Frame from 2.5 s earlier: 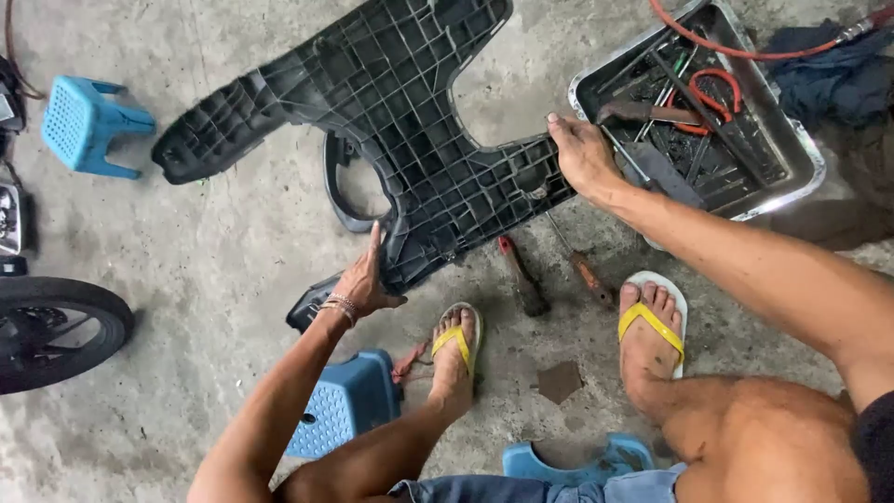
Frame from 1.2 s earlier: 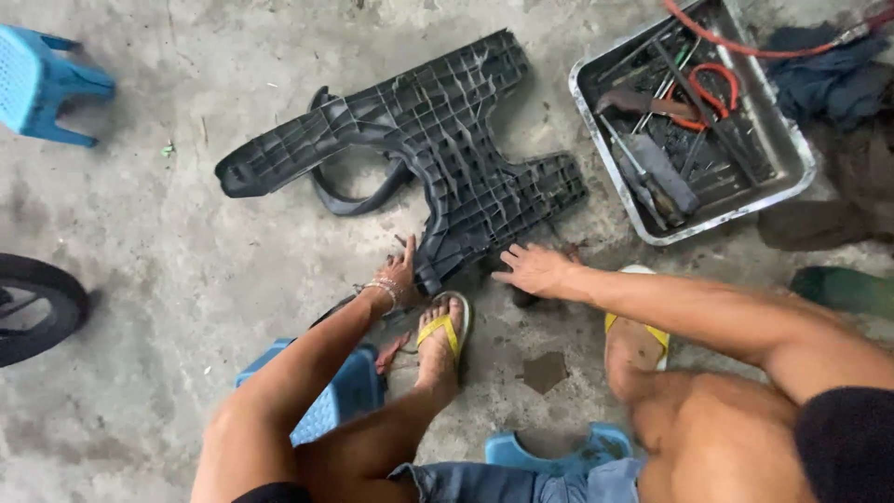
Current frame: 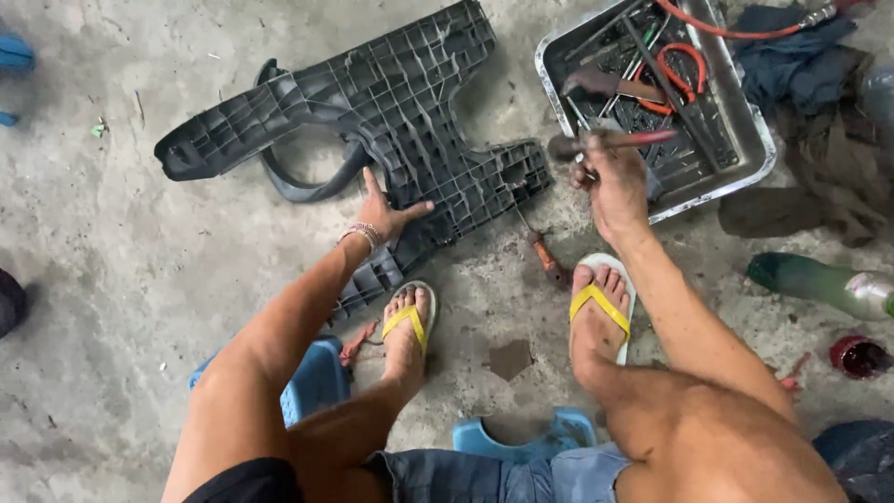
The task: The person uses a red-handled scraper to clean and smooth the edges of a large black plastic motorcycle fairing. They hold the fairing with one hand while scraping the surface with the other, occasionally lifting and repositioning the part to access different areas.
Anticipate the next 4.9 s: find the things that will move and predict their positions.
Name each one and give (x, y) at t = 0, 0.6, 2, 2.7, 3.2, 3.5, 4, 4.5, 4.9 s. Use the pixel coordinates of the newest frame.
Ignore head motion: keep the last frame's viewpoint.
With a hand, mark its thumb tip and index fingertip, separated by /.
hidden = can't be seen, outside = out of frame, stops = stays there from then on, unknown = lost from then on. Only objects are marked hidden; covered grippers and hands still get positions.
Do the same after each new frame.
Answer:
black plastic motorcycle fairing: (419, 147) (416, 148) (456, 113) (457, 113) (454, 102) (455, 100) (459, 103) (463, 99) (475, 99)
red-handled brush: (609, 142) (557, 187) (539, 158) (537, 159) (572, 134) (514, 180) (518, 163) (544, 145) (555, 143)
left hand: (431, 211)/(361, 169) (438, 195)/(385, 184) (476, 173)/(411, 127) (475, 172)/(407, 125) (470, 167)/(403, 125) (472, 166)/(404, 122) (474, 168)/(408, 124) (479, 156)/(410, 113) (488, 159)/(416, 106)
right hand: (592, 132)/(590, 143) (524, 179)/(524, 168) (500, 176)/(512, 154) (500, 178)/(508, 156) (522, 189)/(536, 166) (502, 191)/(495, 168) (501, 188)/(509, 174) (497, 162)/(520, 157) (506, 160)/(516, 140)

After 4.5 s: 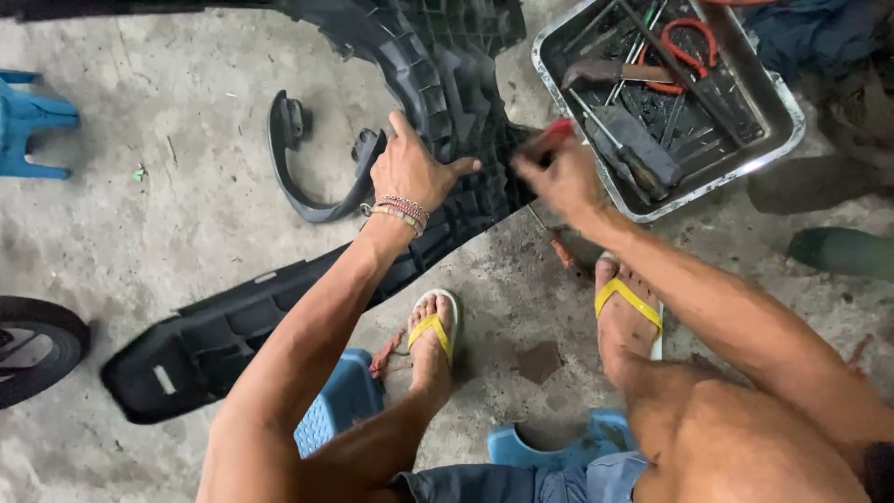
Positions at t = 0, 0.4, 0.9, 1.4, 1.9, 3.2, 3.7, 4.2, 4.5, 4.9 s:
black plastic motorcycle fairing: (457, 109) (468, 107) (476, 101) (476, 101) (482, 100) (480, 95) (497, 98) (488, 100) (484, 91) (481, 93)
red-handled brush: (541, 145) (550, 144) (551, 148) (574, 180) (537, 189) (562, 176) (492, 185) (544, 186) (519, 152) (532, 232)
left hand: (478, 164)/(407, 129) (488, 166)/(412, 122) (492, 152)/(419, 107) (489, 147)/(415, 101) (494, 148)/(420, 101) (490, 149)/(421, 122) (498, 166)/(431, 114) (492, 155)/(420, 108) (494, 155)/(421, 106) (483, 148)/(410, 105)
right hand: (500, 166)/(523, 159) (508, 163)/(517, 142) (505, 155)/(518, 139) (527, 202)/(535, 183) (522, 191)/(511, 166) (511, 188)/(514, 192) (508, 217)/(510, 208) (527, 195)/(514, 182) (528, 207)/(540, 203) (512, 241)/(506, 214)

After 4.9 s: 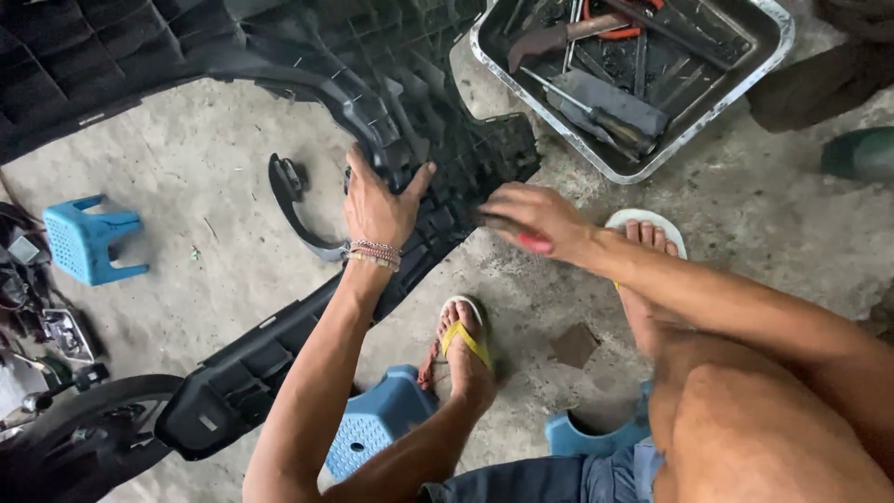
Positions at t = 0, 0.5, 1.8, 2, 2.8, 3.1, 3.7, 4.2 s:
black plastic motorcycle fairing: (416, 115) (408, 121) (403, 133) (404, 135) (406, 139) (413, 142) (406, 130) (403, 129)
red-handled brush: (511, 229) (499, 237) (495, 224) (509, 227) (511, 234) (524, 235) (550, 184) (538, 167)
left hand: (432, 166)/(357, 147) (430, 173)/(361, 163) (431, 181)/(361, 167) (433, 181)/(360, 166) (434, 184)/(361, 177) (437, 184)/(367, 172) stops
right hand: (492, 244)/(482, 218) (486, 248)/(479, 218) (496, 238)/(499, 227) (491, 247)/(491, 232) (494, 253)/(495, 231) (494, 240)/(501, 227) (528, 184)/(540, 179) (496, 174)/(505, 152)

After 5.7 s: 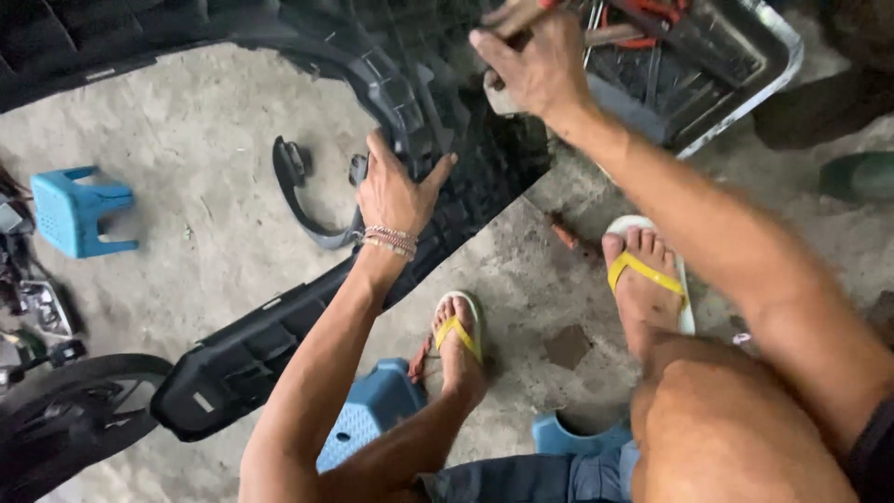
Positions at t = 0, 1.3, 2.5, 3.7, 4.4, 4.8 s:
black plastic motorcycle fairing: (440, 112) (440, 111) (363, 130) (408, 154) (410, 147) (401, 153)
red-handled brush: (511, 21) hidden (547, 119) (508, 145) (472, 208) (486, 166)
left hand: (452, 164)/(387, 145) (453, 168)/(388, 144) (357, 184)/(295, 129) (419, 213)/(359, 166) stops

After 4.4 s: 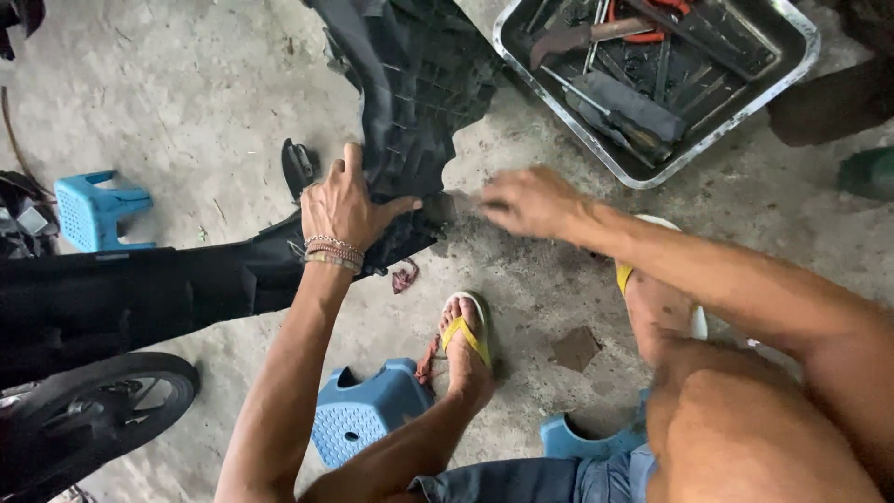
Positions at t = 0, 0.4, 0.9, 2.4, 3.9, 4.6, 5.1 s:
black plastic motorcycle fairing: (408, 147) (399, 153) (400, 151) (405, 151) (410, 163) stops
red-handled brush: (472, 205) (485, 162) (472, 175) (469, 131) (492, 204) (482, 163) (478, 202)
left hand: (420, 213)/(358, 168) (418, 210)/(353, 170) (418, 208)/(353, 172) (418, 208)/(353, 164) (388, 166)/(364, 181) stops
right hand: (486, 215)/(482, 207) (508, 179)/(500, 161) (476, 184)/(450, 162) (463, 167)/(469, 155) (469, 214)/(461, 185) (458, 154)/(464, 114) (457, 205)/(447, 178)

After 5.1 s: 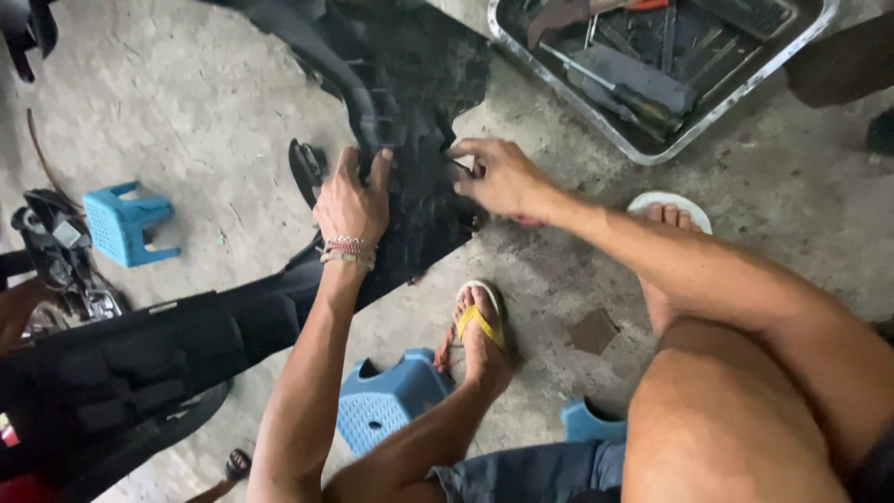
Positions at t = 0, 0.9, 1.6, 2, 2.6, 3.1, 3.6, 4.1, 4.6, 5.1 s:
red-handled brush: (482, 184) (489, 220) (486, 218) (527, 251) (479, 123) (461, 179) (460, 164) (500, 86) (490, 137) (483, 136)
right hand: (461, 189)/(449, 161) (450, 220)/(451, 197) (447, 205)/(452, 196) (513, 261)/(494, 242) (491, 144)/(473, 135) (480, 201)/(476, 187) (444, 198)/(443, 152) (444, 99)/(452, 93) (432, 120)/(449, 130) (436, 139)/(445, 133)

